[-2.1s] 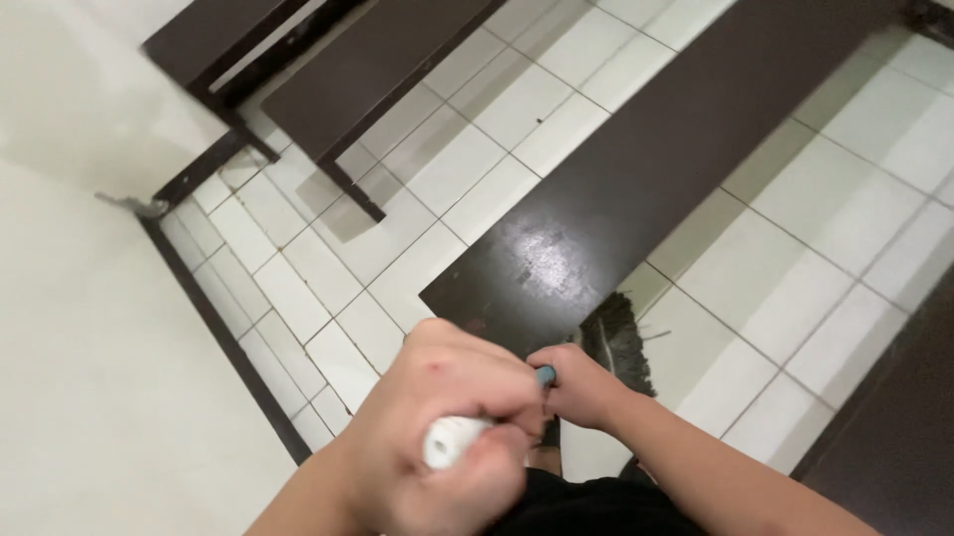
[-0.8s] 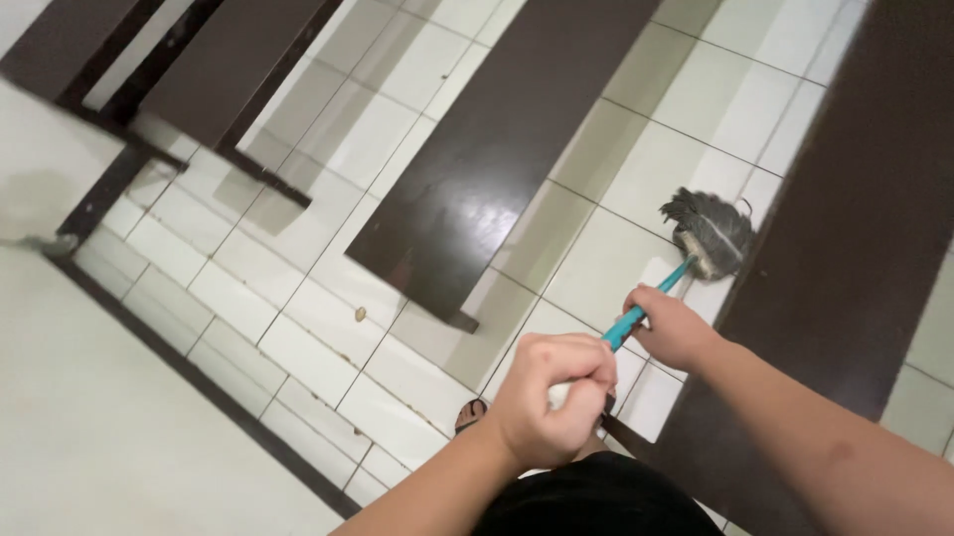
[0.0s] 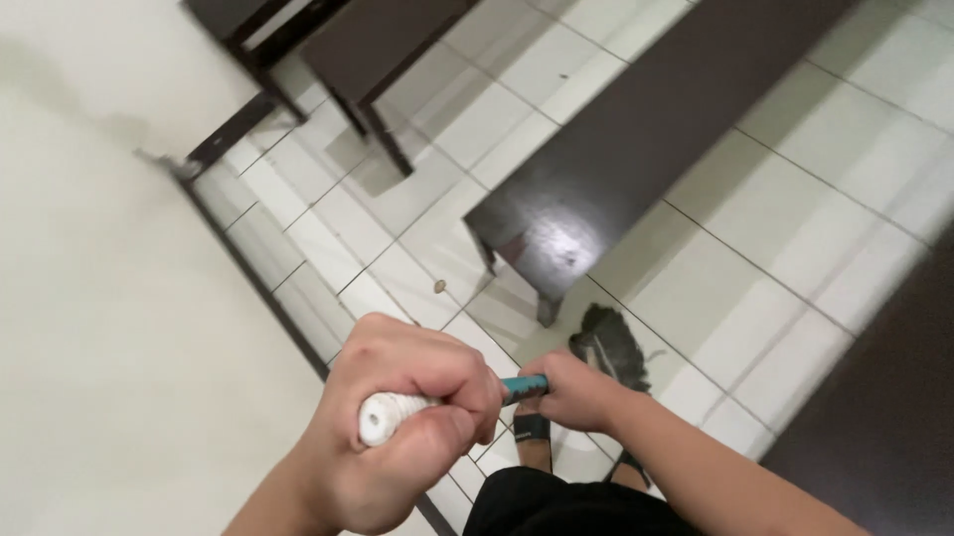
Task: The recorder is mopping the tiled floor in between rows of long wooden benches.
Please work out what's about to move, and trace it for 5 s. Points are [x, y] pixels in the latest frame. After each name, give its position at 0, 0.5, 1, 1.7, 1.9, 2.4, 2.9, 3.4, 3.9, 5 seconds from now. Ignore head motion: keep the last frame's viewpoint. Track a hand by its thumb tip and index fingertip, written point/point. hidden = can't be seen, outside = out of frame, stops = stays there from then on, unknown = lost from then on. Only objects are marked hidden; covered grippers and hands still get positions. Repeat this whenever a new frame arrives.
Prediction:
teal-handled mop with dark gray head: [581, 362] [571, 304] [599, 297] [561, 342] [576, 338] [612, 299] [558, 348] [543, 350] [617, 330] outside
left hand: [450, 428]/[446, 436] [401, 352]/[400, 354] [418, 352]/[417, 336] [437, 420]/[430, 421] [451, 386]/[453, 390] [478, 353]/[485, 360] [383, 404]/[407, 425] [403, 417]/[418, 432] [534, 416]/[534, 429] outside
right hand: [524, 407]/[534, 401] [529, 345]/[547, 358] [541, 351]/[549, 351] [512, 392]/[507, 382] [550, 371]/[537, 360] [593, 348]/[593, 339] [505, 402]/[509, 398] [512, 400]/[517, 398] [593, 360]/[614, 362] outside

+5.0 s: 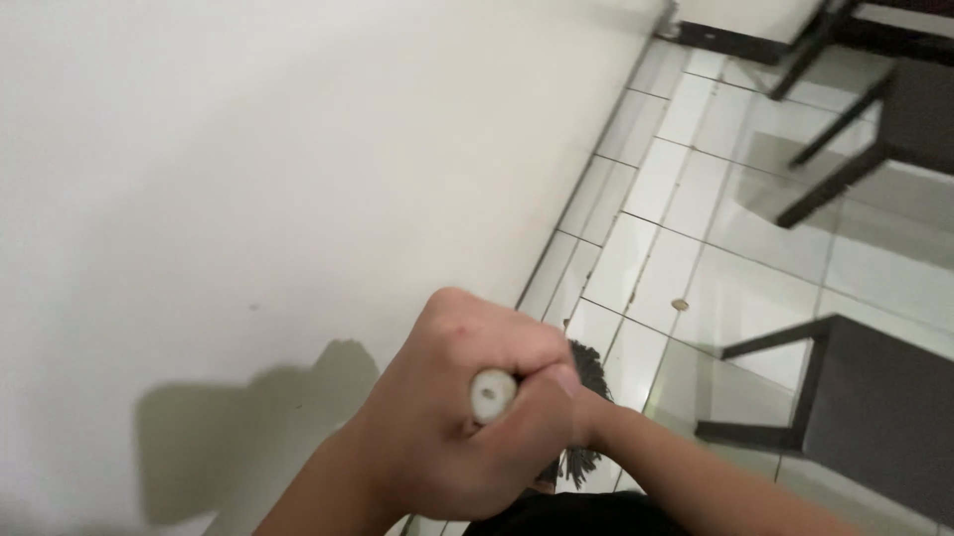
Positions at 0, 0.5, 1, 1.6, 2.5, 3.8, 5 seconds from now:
teal-handled mop with dark gray head: [574, 390] [566, 374] [647, 330] [680, 332] [806, 405] [816, 320] outside
left hand: [577, 390]/[529, 429] [523, 399]/[499, 435] [576, 391]/[574, 414] [606, 371]/[590, 398] [810, 444]/[798, 449] outside outside
right hand: [484, 403]/[470, 407] [517, 421]/[515, 415] [575, 355]/[591, 369] [595, 347]/[585, 337] [698, 414]/[688, 402] [742, 309]/[732, 302] [898, 405]/[917, 386]

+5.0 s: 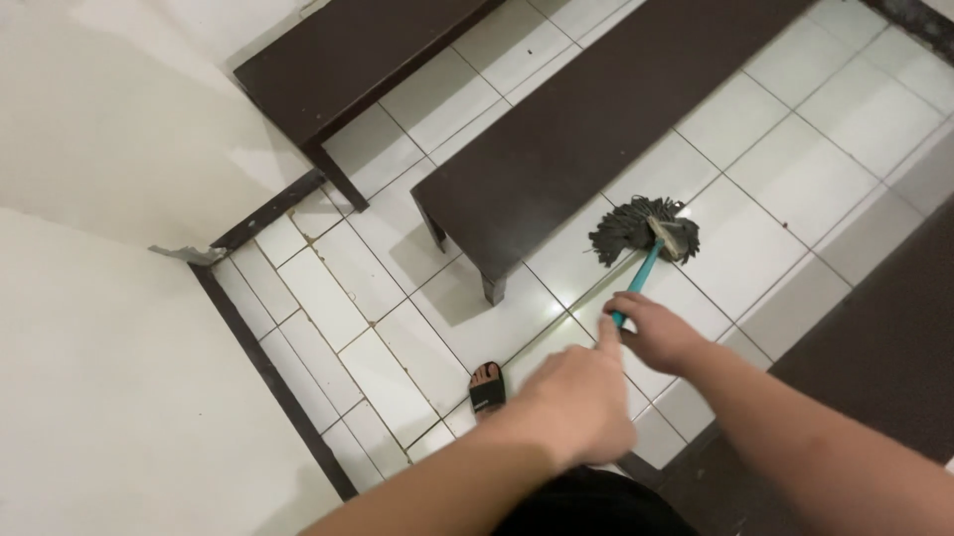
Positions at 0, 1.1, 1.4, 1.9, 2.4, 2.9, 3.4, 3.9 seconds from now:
teal-handled mop with dark gray head: [644, 270] [731, 304] [787, 250] [797, 226] [780, 302] [763, 331] [828, 235] [905, 203]
left hand: [603, 423]/[591, 356] [655, 403]/[630, 360] [736, 355]/[722, 341] [756, 311]/[751, 301] [803, 464]/[754, 451] outside [855, 398]/[812, 355] [923, 322]/[908, 321]
right hand: [614, 338]/[607, 312] [645, 359]/[636, 358] [692, 308]/[687, 299] [714, 283]/[721, 250] [664, 364]/[667, 357] [680, 411]/[682, 409] [732, 307]/[740, 304] [827, 280]/[825, 252]

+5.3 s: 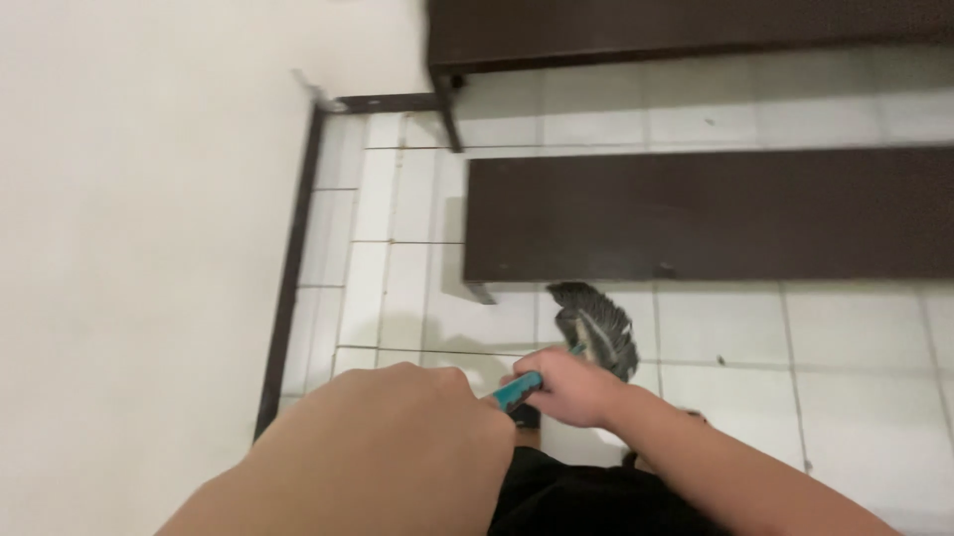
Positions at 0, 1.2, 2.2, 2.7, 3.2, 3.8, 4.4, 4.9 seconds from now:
teal-handled mop with dark gray head: [574, 353] outside outside [741, 490] [953, 436] outside outside outside
left hand: [459, 489]/[436, 487] [915, 448]/[914, 411] outside outside [881, 484]/[881, 481] [883, 411]/[886, 405] outside outside
right hand: [520, 395]/[527, 397] [933, 477]/[943, 403] outside [628, 470]/[640, 469] [806, 421]/[808, 403] [873, 408]/[899, 374] [808, 446]/[810, 442] [877, 435]/[897, 452]

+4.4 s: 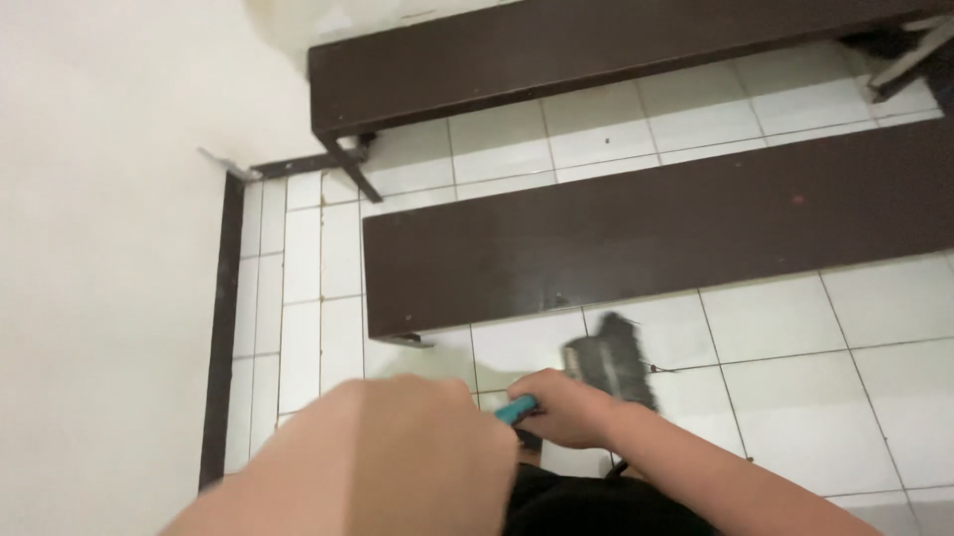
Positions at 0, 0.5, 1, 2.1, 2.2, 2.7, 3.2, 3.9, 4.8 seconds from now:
teal-handled mop with dark gray head: [581, 375] [659, 372] [674, 360] [614, 420] [577, 444] [525, 467] [707, 458] [716, 417] [623, 449]
left hand: [463, 490]/[442, 490] [565, 490]/[541, 479] [556, 453]/[559, 450] outside outside outside [576, 515]/[576, 520] [561, 466]/[561, 468] [435, 507]/[444, 488]
right hand: [521, 422]/[526, 418] [580, 401]/[602, 413] [609, 398]/[615, 379] [542, 433]/[551, 426] [508, 459]/[515, 454] [482, 470]/[482, 468] [634, 451]/[651, 455] [643, 437]/[650, 424] [518, 439]/[528, 446]

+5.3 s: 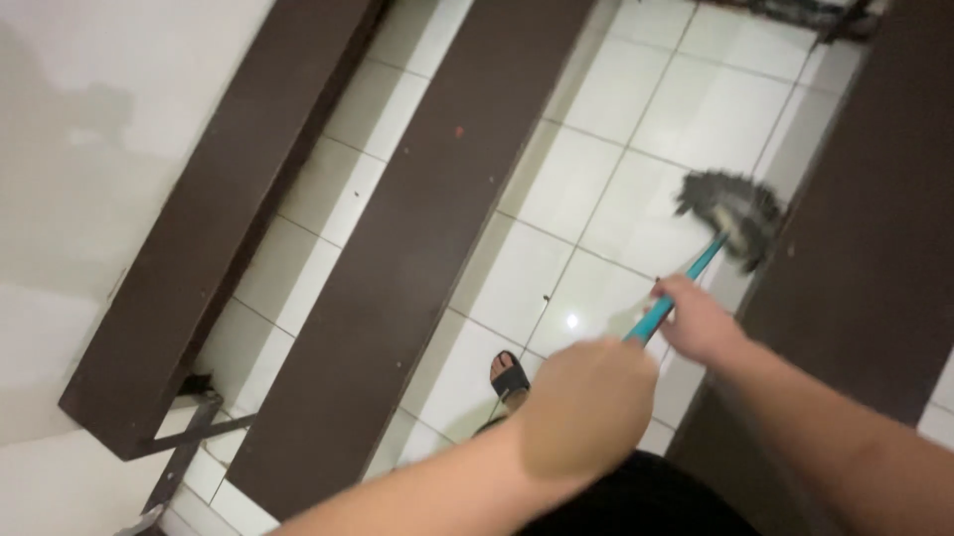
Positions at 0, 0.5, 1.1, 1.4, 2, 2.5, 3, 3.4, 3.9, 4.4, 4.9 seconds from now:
teal-handled mop with dark gray head: [702, 262] [685, 251] [608, 350] [584, 362] [667, 316] [708, 290] [715, 370] [670, 392] [702, 322] [790, 312] [713, 362]
left hand: [631, 385]/[627, 388] [593, 398]/[597, 359] [478, 493]/[500, 463] [473, 512]/[486, 482] [568, 435]/[567, 429] [627, 425]/[638, 402] outside outside [645, 460]/[642, 461] [739, 432]/[727, 425] [712, 529]/[695, 525]
right hand: [653, 324]/[650, 308] [637, 326]/[634, 289] [550, 411]/[549, 407] [534, 416]/[547, 412] [606, 357]/[623, 360] [637, 346]/[654, 347] [639, 429]/[645, 423] [602, 437]/[610, 435] [639, 363]/[653, 370] [706, 362]/[700, 356] [634, 421]/[635, 419]

